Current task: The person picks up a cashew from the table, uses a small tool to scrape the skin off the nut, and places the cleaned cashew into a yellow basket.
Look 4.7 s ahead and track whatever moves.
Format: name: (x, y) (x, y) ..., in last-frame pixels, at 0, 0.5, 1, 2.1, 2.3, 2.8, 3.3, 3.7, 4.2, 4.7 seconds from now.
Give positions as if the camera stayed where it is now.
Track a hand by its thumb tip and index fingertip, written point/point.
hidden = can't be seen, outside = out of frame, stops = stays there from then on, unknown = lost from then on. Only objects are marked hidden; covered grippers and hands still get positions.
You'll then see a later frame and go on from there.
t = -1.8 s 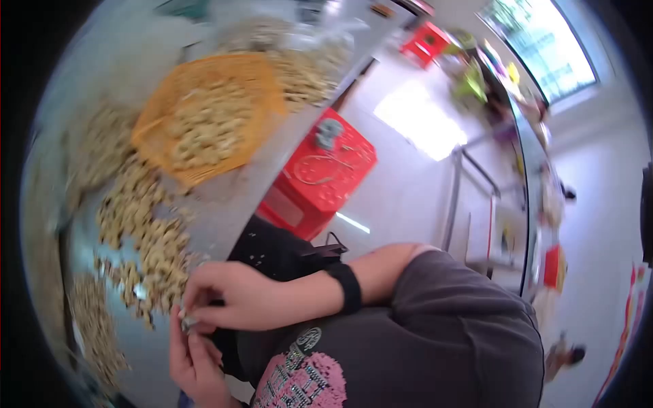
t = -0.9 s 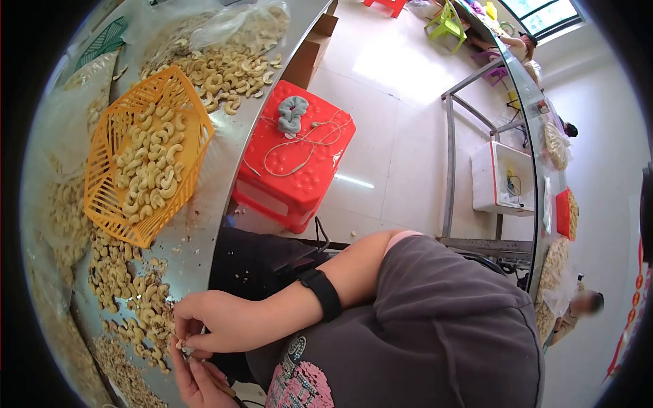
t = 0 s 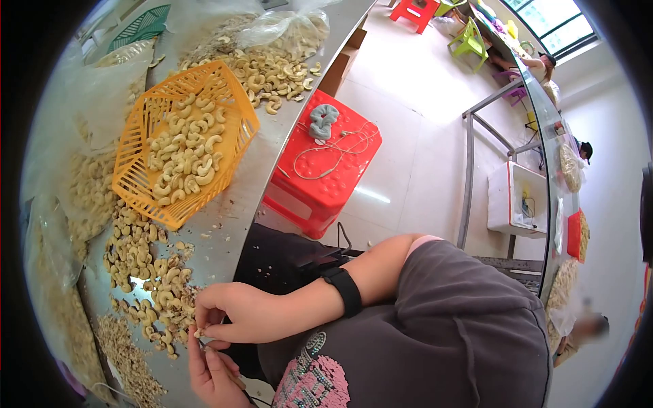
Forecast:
cashew nut: (200, 334) (192, 336) (169, 341) (160, 333) stops
small wooden-handled knife: (215, 359) (206, 353) (179, 357) (170, 343) (169, 346) (166, 351) (171, 348) stops
left hand: (211, 351)/(200, 329) (201, 354)/(183, 331) (183, 362)/(166, 337) (178, 352)/(158, 332) (176, 350)/(150, 332) (169, 356)/(154, 332) (179, 353)/(154, 331) (178, 344)/(148, 331) stops
right hand: (211, 334)/(210, 324) (204, 336)/(200, 329) (172, 342)/(166, 331) (166, 337)/(154, 324) (163, 334)/(155, 322) stops

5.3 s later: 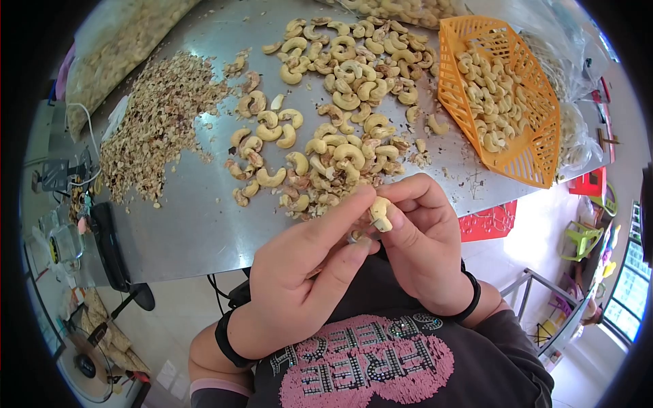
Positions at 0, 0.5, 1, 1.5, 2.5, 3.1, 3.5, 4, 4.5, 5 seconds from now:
cashew nut: (381, 213) (373, 201) (378, 206) (378, 210) (379, 215) (377, 223) (375, 218) (370, 227) (374, 222) (374, 217)
small wooden-handled knife: (349, 242) (357, 226) (353, 229) (349, 231) (354, 229) (367, 237) (345, 234) (356, 233) (363, 233) (339, 231)
left hand: (353, 246)/(359, 188) (350, 233)/(361, 187) (350, 236)/(366, 193) (352, 241)/(360, 185) (346, 246)/(359, 199) (343, 243)/(367, 205) (350, 245)/(359, 194) (336, 234)/(356, 195) (342, 241)/(359, 199) (343, 242)/(353, 191)
right hand: (395, 215)/(386, 194) (387, 211)/(380, 185) (381, 222)/(383, 186) (380, 232)/(382, 187) (384, 241)/(382, 188) (371, 245)/(375, 197) (386, 241)/(376, 191) (375, 252)/(375, 201) (383, 250)/(385, 204) (393, 234)/(380, 194)

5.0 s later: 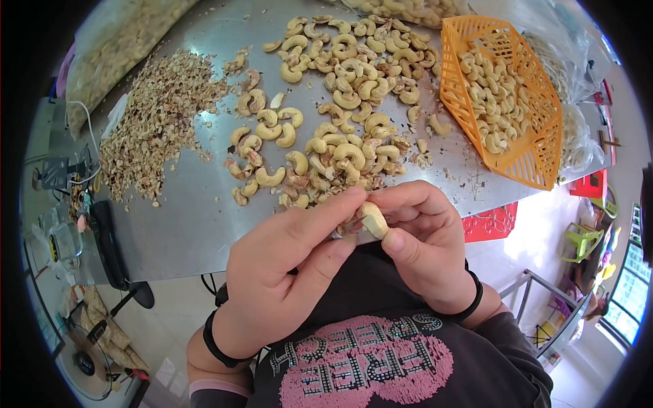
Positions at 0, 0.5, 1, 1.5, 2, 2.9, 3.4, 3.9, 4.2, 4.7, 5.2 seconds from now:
cashew nut: (373, 219) (373, 228) (378, 218) (373, 213) (360, 217) (374, 217) (378, 220) (351, 210) (344, 211) hidden hidden
left hand: (342, 244)/(353, 193) (344, 245)/(358, 199) (344, 245)/(355, 194) (339, 232)/(350, 193) (346, 231)/(353, 191) (343, 237)/(361, 189) (350, 251)/(363, 198) (319, 235)/(328, 188) (333, 239)/(332, 186) (352, 260)/(344, 207) (331, 254)/(330, 202)
right hand: (393, 237)/(380, 197) (392, 247)/(381, 203) (405, 231)/(385, 205) (398, 224)/(377, 203) (383, 222)/(364, 208) (386, 232)/(380, 203) (391, 232)/(378, 205) (372, 214)/(349, 207) (364, 218)/(341, 198) (375, 217)/(361, 208) (374, 222)/(361, 210)

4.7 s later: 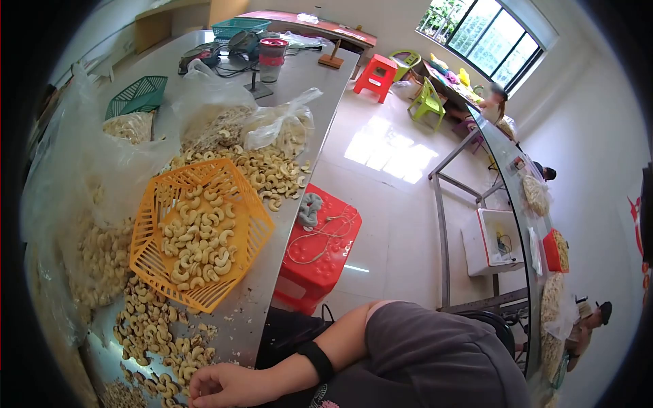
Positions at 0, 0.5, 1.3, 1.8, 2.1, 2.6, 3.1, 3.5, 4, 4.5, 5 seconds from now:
small wooden-handled knife: hidden hidden hidden hidden hidden hidden hidden hidden (225, 404) (226, 401) outside
left hand: outside/(196, 402) outside/(195, 402) outside/(197, 404) outside/(193, 402) outside/(193, 401) outside/(192, 399) outside/(195, 400) outside/(194, 396) outside/(196, 394) outside/(197, 395) outside

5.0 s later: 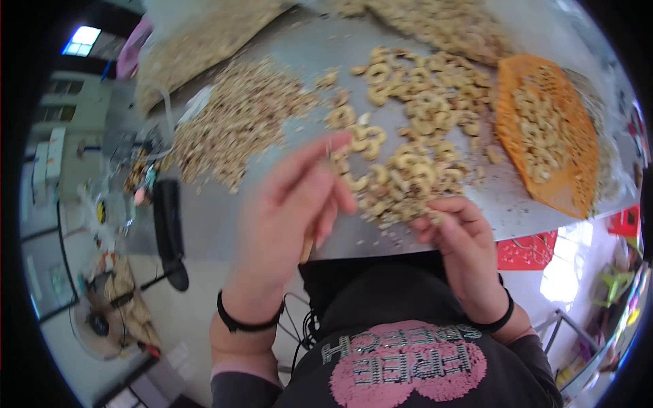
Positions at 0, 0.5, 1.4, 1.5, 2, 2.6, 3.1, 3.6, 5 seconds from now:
cashew nut: (435, 217) (435, 219) (439, 234) (440, 233) (453, 229) (445, 224) (442, 217) (441, 223) (441, 233)
small wooden-handled knife: (318, 209) (361, 141) (325, 152) (325, 152) (325, 152) (333, 151) (352, 207) (407, 237) hidden
left hand: (324, 172)/(342, 141) (346, 160)/(350, 128) (419, 366)/(428, 353) (414, 369)/(427, 355) (384, 236)/(420, 214) (346, 138)/(349, 110) (365, 199)/(373, 158) (407, 241)/(438, 190) (405, 246)/(442, 211)
right hand: (443, 221)/(432, 205) (445, 219)/(431, 204) (454, 239)/(445, 220) (442, 238)/(435, 217) (460, 235)/(452, 214) (460, 229)/(443, 210) (455, 231)/(436, 196) (443, 243)/(438, 202) (441, 254)/(442, 210)

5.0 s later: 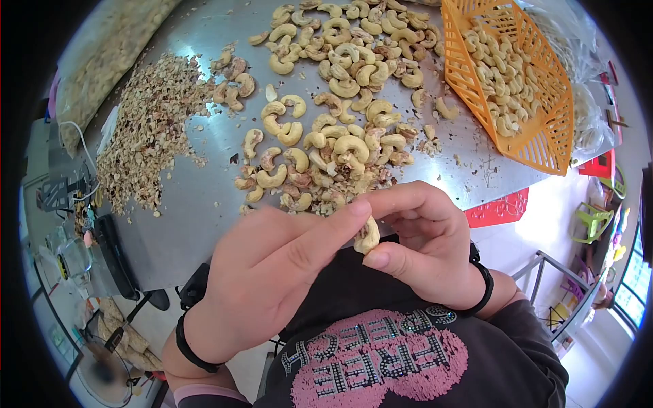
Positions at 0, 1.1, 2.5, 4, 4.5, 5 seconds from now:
cashew nut: (367, 235) (365, 241) (369, 245) (352, 226) (363, 229) (364, 239)
small wooden-handled knife: hidden hidden (338, 262) (306, 230) (338, 240) (326, 245)
left hand: (325, 256)/(360, 208) (326, 254)/(355, 210) (327, 280)/(349, 207) (320, 246)/(324, 206) (324, 250)/(346, 205) (321, 260)/(333, 209)
right hand: (371, 263)/(365, 202) (364, 267)/(363, 208) (379, 268)/(365, 218) (360, 250)/(364, 212) (364, 254)/(375, 216) (371, 259)/(375, 225)

